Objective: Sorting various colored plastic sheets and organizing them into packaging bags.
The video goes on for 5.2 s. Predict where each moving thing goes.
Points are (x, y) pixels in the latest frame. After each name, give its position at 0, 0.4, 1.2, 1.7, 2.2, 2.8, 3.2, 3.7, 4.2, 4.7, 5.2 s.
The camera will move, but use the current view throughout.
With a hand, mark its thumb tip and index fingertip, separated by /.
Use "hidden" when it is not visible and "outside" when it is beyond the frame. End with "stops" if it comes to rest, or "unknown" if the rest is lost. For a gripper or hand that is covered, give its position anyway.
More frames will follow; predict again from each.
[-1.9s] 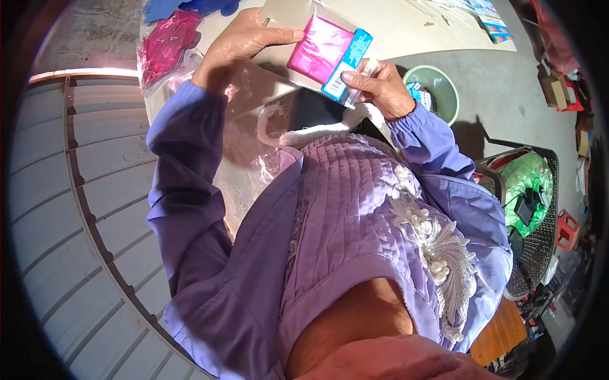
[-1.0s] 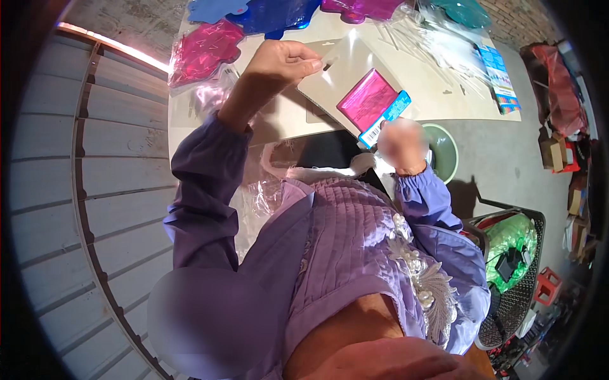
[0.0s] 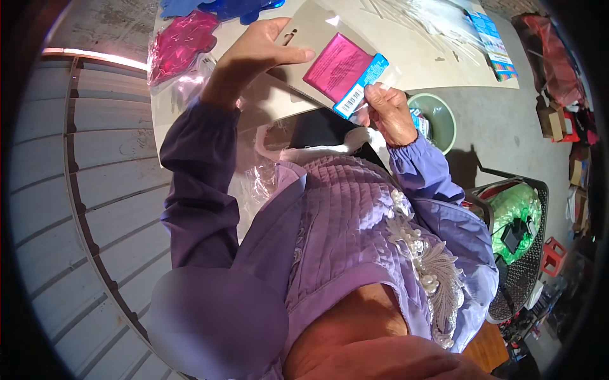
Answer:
clear packaging bag with folded pink foil sheet and blue barcode label: (331, 61) (329, 69) (329, 69) (325, 71) (323, 73) (321, 71) (323, 73) (325, 75) (324, 71) (329, 67) (328, 69)
left hand: (313, 49)/(312, 41) (315, 66)/(312, 64) (306, 68)/(306, 67) (302, 68)/(304, 67) (307, 74)/(307, 63) (303, 69)/(300, 66) (306, 72)/(302, 64) (302, 72)/(300, 63) (307, 66)/(306, 55) (330, 81)/(331, 52) (326, 81)/(326, 51)
right hand: (370, 86)/(363, 101) (366, 92)/(358, 105) (353, 103)/(354, 108) (356, 100)/(353, 107) (355, 99)/(353, 102) (359, 97)/(355, 100) (356, 98)/(356, 99) (357, 98)/(356, 102) (354, 95)/(353, 101) (352, 95)/(339, 103) (337, 114)/(351, 71)

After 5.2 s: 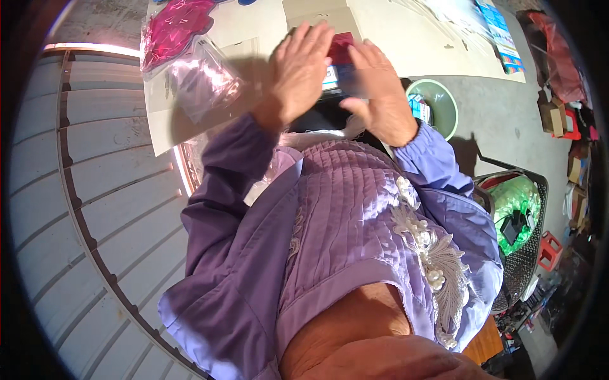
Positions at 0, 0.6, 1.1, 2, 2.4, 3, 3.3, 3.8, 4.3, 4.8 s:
clear packaging bag with folded pink foil sheet and blue barcode label: (335, 49) (331, 48) (334, 45) (325, 51) (325, 49) (321, 54) (322, 52) (330, 50) (340, 41) (337, 35)
left hand: (331, 62)/(332, 31) (330, 70)/(320, 35) (352, 72)/(331, 31) (341, 12)/(331, 3) (348, 4)/(341, 8) (304, 19)/(300, 20) (303, 14)/(296, 15) (336, 58)/(339, 45) (348, 58)/(350, 39) (342, 53)/(345, 24)
right hand: (344, 96)/(360, 52) (332, 114)/(343, 45) (334, 106)/(343, 33) (332, 103)/(340, 35) (332, 102)/(340, 35) unknown

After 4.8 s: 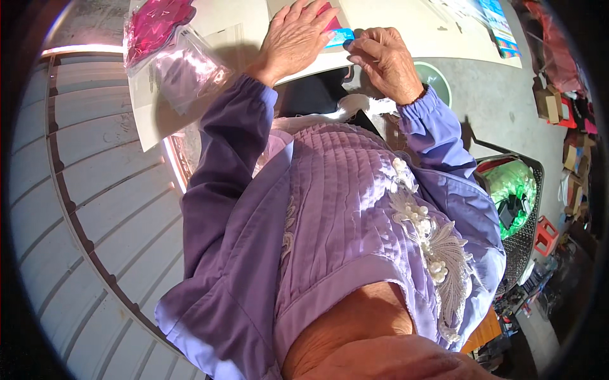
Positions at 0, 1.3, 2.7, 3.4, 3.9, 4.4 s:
clear packaging bag with folded pink foil sheet and blue barcode label: (322, 18) (318, 18) hidden (316, 17) (316, 24) (315, 30)
left hand: (328, 35)/(330, 6) (338, 48)/(331, 8) unknown
right hand: (358, 56)/(354, 44) (359, 50)/(358, 45) (397, 129)/(400, 123) (434, 115)/(437, 112) (362, 64)/(358, 41) (356, 64)/(348, 53)

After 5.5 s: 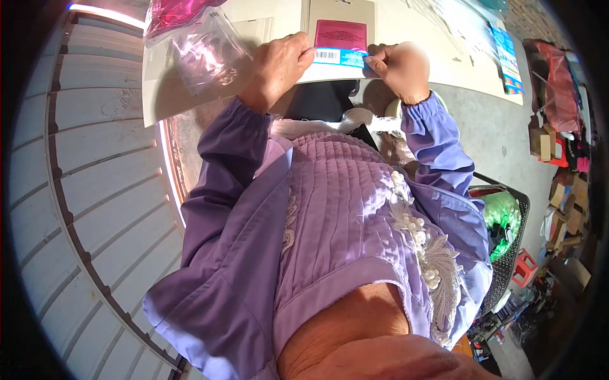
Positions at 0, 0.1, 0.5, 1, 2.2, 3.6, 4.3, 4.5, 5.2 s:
left hand: (316, 49)/(302, 49) (314, 46)/(301, 45) (309, 47)/(300, 45) (323, 51)/(303, 52) (356, 61)/(357, 41) (358, 63)/(356, 44) (348, 38)/(353, 37) (348, 38)/(354, 38) (346, 46)/(354, 41)
right hand: (370, 60)/(379, 66) (368, 59)/(381, 65) (371, 54)/(387, 49) (373, 54)/(386, 49) (376, 59)/(381, 53) (377, 65)/(373, 61) (364, 66)/(364, 55) (357, 61)/(356, 51) (351, 70)/(350, 62)

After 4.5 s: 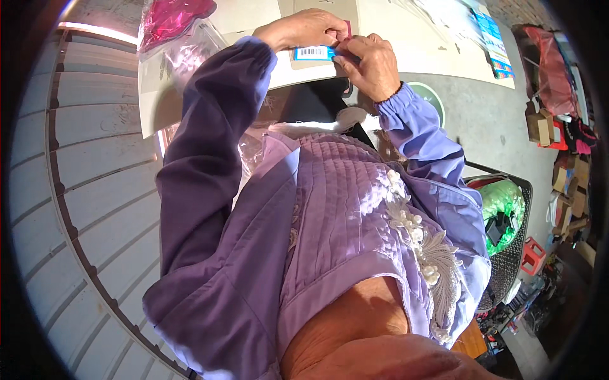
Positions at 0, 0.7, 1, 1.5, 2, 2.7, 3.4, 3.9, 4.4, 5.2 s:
thin white plastic straw: hidden hidden hidden hidden hidden hidden hidden (451, 28) (380, 68) (358, 48)
left hand: (334, 38)/(340, 38) (332, 46)/(340, 41) (337, 44)/(345, 43) (336, 47)/(340, 43) (341, 54)/(345, 34) (342, 47)/(347, 18) (339, 51)/(342, 29) (337, 51)/(339, 38) stops
right hand: (344, 60)/(342, 50) (339, 69)/(337, 61) (330, 59)/(333, 48) (329, 74)/(321, 71) (350, 92)/(335, 71) (387, 82)/(377, 63) (455, 45)/(456, 41) (448, 40)/(449, 32) (410, 88)/(409, 87) (369, 70)/(375, 73)

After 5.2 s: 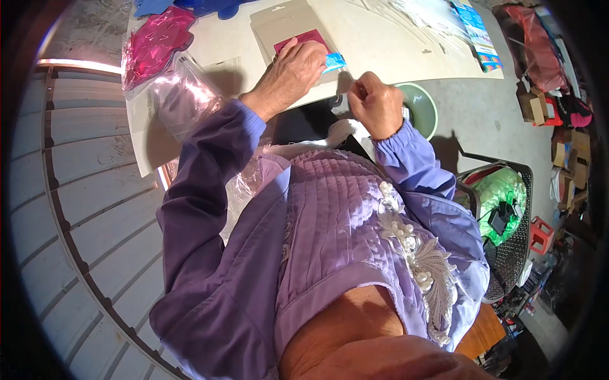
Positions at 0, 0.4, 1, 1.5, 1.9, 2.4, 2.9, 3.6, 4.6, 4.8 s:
thin white plastic straw: (341, 65) (327, 43) (325, 39) hidden hidden hidden hidden hidden hidden hidden
thin white plastic straw: hidden hidden hidden hidden hidden (374, 18) (365, 73) (356, 83) (346, 84) (344, 82)
right hand: (354, 87)/(360, 88) (350, 78)/(352, 71) (349, 66)/(352, 59) (366, 55)/(368, 48) (407, 31)/(408, 27) (400, 28)/(399, 23) (393, 97)/(392, 96) (380, 108)/(379, 107) (369, 114)/(367, 111) (365, 115)/(363, 112)

